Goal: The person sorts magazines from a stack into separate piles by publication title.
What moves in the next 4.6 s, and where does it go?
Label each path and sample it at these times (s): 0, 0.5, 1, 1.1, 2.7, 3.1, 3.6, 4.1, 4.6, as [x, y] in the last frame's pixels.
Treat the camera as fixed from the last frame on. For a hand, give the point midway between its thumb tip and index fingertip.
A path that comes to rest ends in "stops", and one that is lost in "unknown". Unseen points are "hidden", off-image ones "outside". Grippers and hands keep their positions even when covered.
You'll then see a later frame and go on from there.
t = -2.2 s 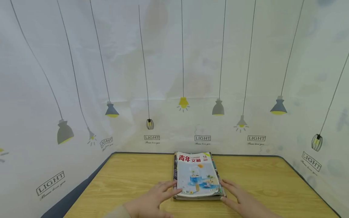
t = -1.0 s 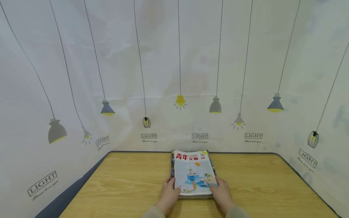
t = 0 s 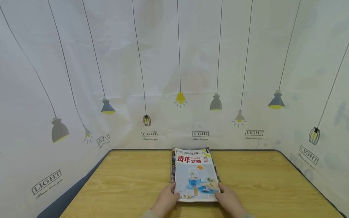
white magazine with red title and beach cover: [195, 175] [195, 177] [176, 168] [168, 166] [143, 169] stops
left hand: [177, 184] [177, 187] [158, 179] [150, 177] unknown
right hand: [215, 185] [217, 187] [196, 176] [187, 173] [164, 181] [180, 175] [206, 172] [216, 176] [216, 179]

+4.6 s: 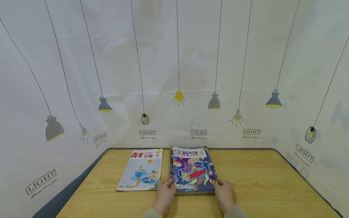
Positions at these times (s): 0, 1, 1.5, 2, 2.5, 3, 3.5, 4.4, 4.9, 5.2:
purple illustrated magazine: [193, 170] [194, 175] [194, 178] [193, 179] [182, 173] [161, 170] [146, 169] [142, 173] stops
left hand: [175, 179] [175, 186] [174, 187] [173, 187] [162, 182] [142, 179] [128, 178] [123, 182] unknown
right hand: [214, 177] [214, 185] [215, 187] [214, 187] [204, 182] [182, 176] [166, 173] [158, 182] unknown

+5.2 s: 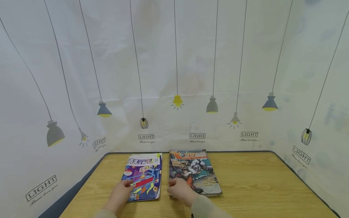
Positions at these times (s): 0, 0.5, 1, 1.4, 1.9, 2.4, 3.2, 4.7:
comic magazine with orange title: [193, 171] [193, 171] [193, 171] [194, 173] [193, 172] [194, 173] [194, 179] [208, 172]
left hand: [136, 180] [162, 180] [172, 180] [172, 182] [173, 183] [172, 184] [172, 191] [186, 184]
right hand: [169, 182] [191, 175] [209, 174] [214, 177] [214, 180] [214, 181] [215, 187] [231, 185]

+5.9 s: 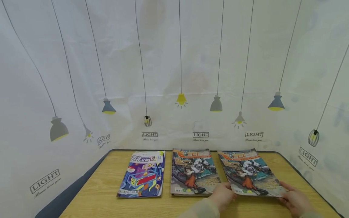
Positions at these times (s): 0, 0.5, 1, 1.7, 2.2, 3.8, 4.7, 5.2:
comic magazine with orange title: [249, 172] [250, 174] [256, 177] stops
comic magazine with orange title: [195, 171] [195, 171] [195, 171] [195, 171] [195, 171] [198, 179] stops
right hand: [277, 185] [279, 186] [278, 182] [231, 172] [218, 177] [220, 188] [221, 191] [222, 191]

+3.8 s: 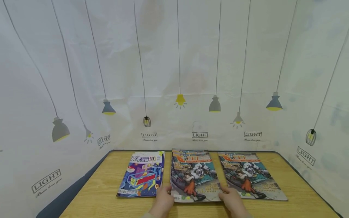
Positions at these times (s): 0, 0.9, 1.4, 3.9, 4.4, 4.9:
comic magazine with orange title: [195, 176] [195, 179] [197, 179] [252, 180] stops
left hand: [172, 189] [174, 191] [175, 191] [235, 197] [232, 199] [217, 188]

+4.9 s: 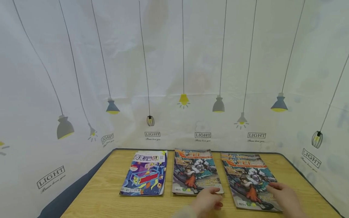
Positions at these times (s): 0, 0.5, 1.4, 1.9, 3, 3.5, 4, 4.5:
comic magazine with orange title: [196, 171] [196, 171] [196, 172] [196, 171] [195, 178] [196, 179] [198, 181] [198, 177]
left hand: [219, 189] [195, 177] [176, 178] [175, 181] [173, 190] [173, 190] stops
right hand: [260, 181] [233, 176] [216, 181] [216, 182] [218, 189] [219, 190] [221, 192] [222, 189]

